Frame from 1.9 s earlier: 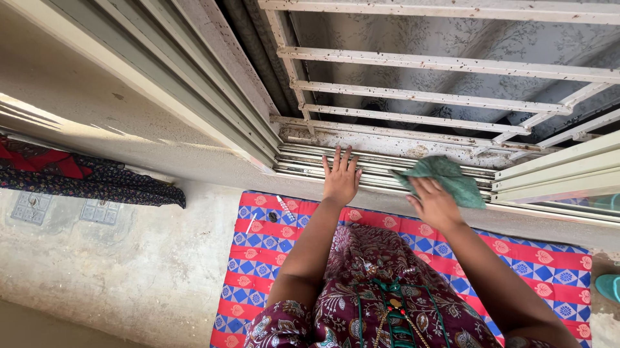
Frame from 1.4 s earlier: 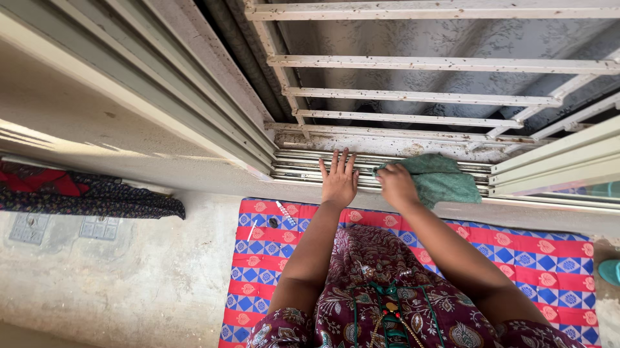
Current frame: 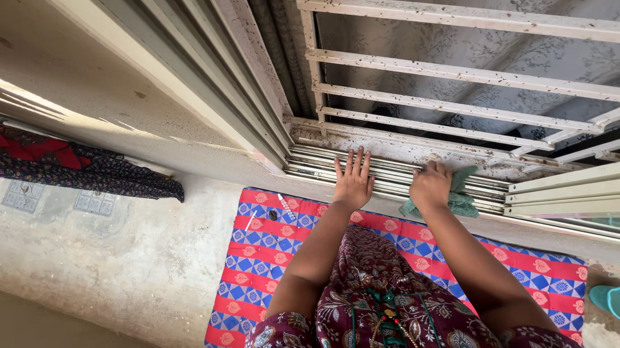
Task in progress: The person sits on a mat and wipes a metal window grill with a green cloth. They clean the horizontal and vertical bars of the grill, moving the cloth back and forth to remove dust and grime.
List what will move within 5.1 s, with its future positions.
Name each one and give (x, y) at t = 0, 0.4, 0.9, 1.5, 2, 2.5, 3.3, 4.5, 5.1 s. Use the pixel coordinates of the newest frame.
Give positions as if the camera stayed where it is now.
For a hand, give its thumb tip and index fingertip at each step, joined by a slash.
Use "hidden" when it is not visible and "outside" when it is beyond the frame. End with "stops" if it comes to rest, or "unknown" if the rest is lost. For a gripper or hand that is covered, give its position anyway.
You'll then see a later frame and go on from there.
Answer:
green cleaning cloth: (453, 195) (414, 186) (520, 207) (490, 205) (490, 202) (473, 195) (429, 188) (443, 190) (369, 170)
left hand: (371, 176)/(367, 152) (372, 175)/(360, 147) (365, 165)/(356, 148) (370, 165)/(358, 147) (370, 164)/(358, 146) (369, 164)/(357, 147) (364, 164)/(359, 148) (326, 164)/(323, 149) (326, 173)/(311, 147)
right hand: (414, 173)/(423, 179) (399, 161)/(397, 161) (468, 171)/(468, 164) (446, 173)/(440, 166) (442, 180)/(437, 176) (415, 173)/(414, 171) (380, 179)/(368, 166) (400, 180)/(397, 167) (319, 156)/(321, 153)

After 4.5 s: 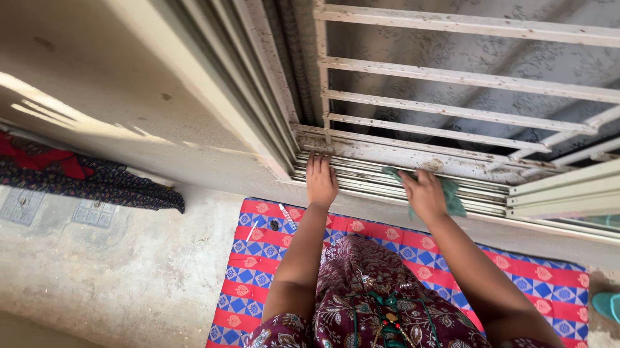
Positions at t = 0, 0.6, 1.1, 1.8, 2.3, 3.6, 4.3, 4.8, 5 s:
green cleaning cloth: (446, 195) (372, 176) (386, 193) (353, 162) (411, 179) (384, 174) (468, 202) (466, 207) (470, 220)
left hand: (331, 169)/(328, 154) (331, 178)/(316, 153) (328, 172)/(314, 153) (327, 177)/(307, 155) (325, 179)/(312, 158) (334, 176)/(324, 157) (411, 177)/(406, 161) (409, 174)/(403, 155) (410, 172)/(404, 153)
right hand: (403, 185)/(400, 173) (323, 161)/(325, 159) (393, 174)/(386, 169) (303, 152)/(300, 150) (384, 171)/(365, 165) (354, 164)/(340, 162) (473, 194)/(468, 183) (478, 197)/(469, 182) (486, 198)/(489, 196)

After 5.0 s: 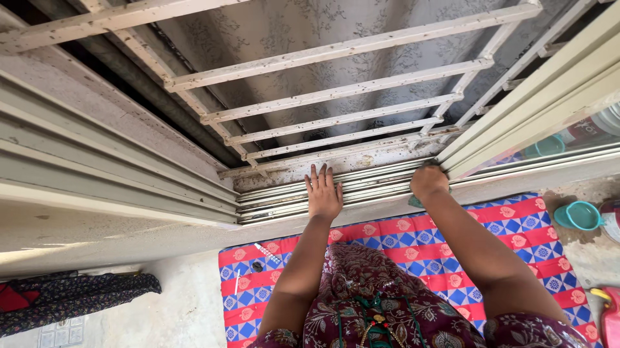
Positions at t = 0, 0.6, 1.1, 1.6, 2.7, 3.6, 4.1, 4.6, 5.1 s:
green cleaning cloth: (416, 200) (436, 195) (400, 191) (336, 213) (264, 268) (399, 196) (396, 215) (418, 191) (421, 164)
left hand: (340, 183)/(328, 167) (341, 182)/(331, 167) (347, 182)/(336, 166) (312, 199)/(312, 192) (198, 266)/(178, 269) (369, 200)/(364, 182) (383, 216)/(385, 205) (401, 177)/(402, 163) (403, 176)/(399, 157)
right hand: (419, 176)/(423, 172) (418, 174)/(430, 157) (411, 166)/(407, 160) (332, 192)/(325, 186) (236, 249)/(244, 250) (405, 190)/(401, 182) (405, 200)/(397, 194) (428, 182)/(433, 175) (413, 179)/(418, 178)

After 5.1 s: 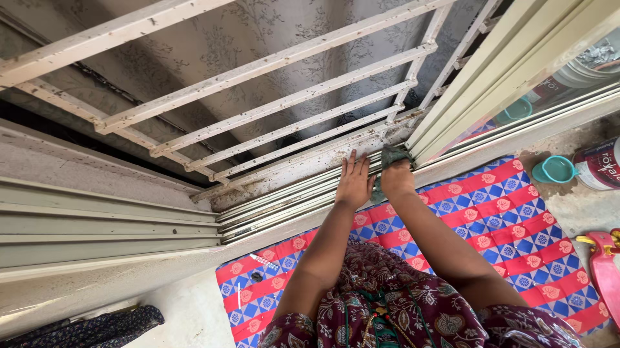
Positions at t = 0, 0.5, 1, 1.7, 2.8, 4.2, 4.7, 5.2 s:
green cleaning cloth: (391, 160) (380, 188) (398, 190) (403, 150) hidden (379, 210) (329, 218) (380, 193)
left hand: (374, 176)/(367, 158) (358, 169)/(354, 153) (366, 172)/(364, 159) (365, 172)/(363, 157) (355, 169)/(355, 159) (339, 182)/(338, 161) (297, 201)/(293, 189) (305, 210)/(298, 207)
right hand: (385, 176)/(391, 175) (398, 178)/(395, 174) (403, 169)/(405, 164) (402, 166)/(399, 154) (379, 185)/(374, 177) (373, 193)/(374, 188) (336, 201)/(326, 192) (383, 189)/(382, 176)

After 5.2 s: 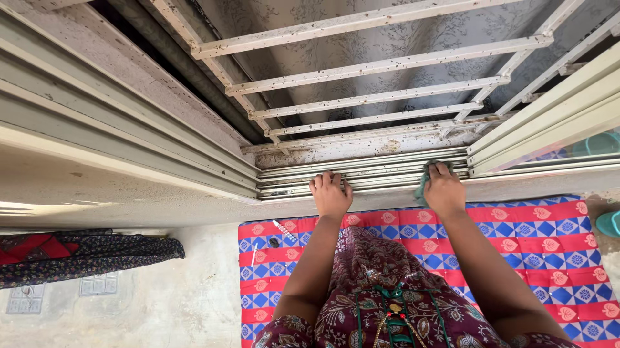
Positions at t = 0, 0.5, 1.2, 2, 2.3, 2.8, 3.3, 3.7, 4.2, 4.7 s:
green cleaning cloth: (424, 184) (370, 172) (287, 213) (187, 266) (172, 266) (314, 197) (313, 193) (313, 196) (311, 197) (315, 194)
left hand: (345, 182)/(338, 178) (325, 189)/(321, 177) (268, 222)/(251, 216) (177, 282)/(177, 287) (167, 305)/(154, 321) (264, 197)/(252, 194) (273, 180)/(266, 186) (260, 180)/(260, 183) (259, 191)/(256, 191) (174, 250)/(139, 259)
right hand: (429, 180)/(431, 167) (363, 189)/(365, 182) (280, 196)/(282, 191) (191, 270)/(186, 269) (182, 264)/(177, 261) (315, 164)/(310, 168) (311, 176)/(311, 171) (312, 178)/(311, 174) (310, 179)/(308, 176) (314, 176)/(312, 173)

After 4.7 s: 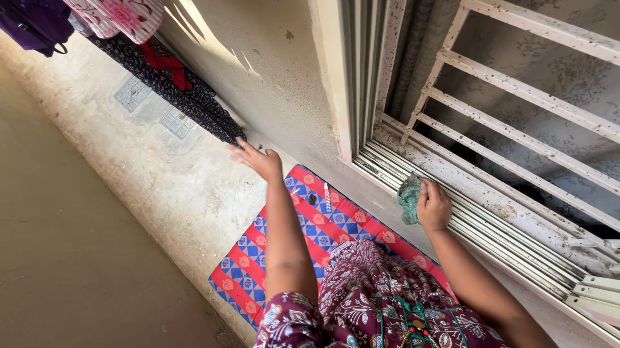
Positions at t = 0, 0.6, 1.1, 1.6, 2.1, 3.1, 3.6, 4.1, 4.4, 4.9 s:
green cleaning cloth: (409, 198) (410, 198) (408, 200) (407, 199) (391, 189) (413, 157) (512, 229) (432, 177) (522, 234) (450, 190)
left hand: (263, 150)/(237, 136) (275, 153)/(251, 147) (373, 160)/(368, 162) (368, 153)/(363, 156) (358, 168)/(355, 166) (380, 177)/(369, 168) (407, 163)/(402, 148) (418, 168)/(413, 151) (413, 165)/(407, 146) (415, 164)/(409, 145)
right hand: (423, 184)/(421, 180) (424, 183)/(424, 180) (421, 187)/(421, 183) (420, 183)/(420, 179) (376, 161)/(379, 144) (395, 174)/(401, 156) (498, 241)/(506, 227) (412, 191)/(422, 178) (508, 247)/(515, 233) (426, 207)/(432, 187)

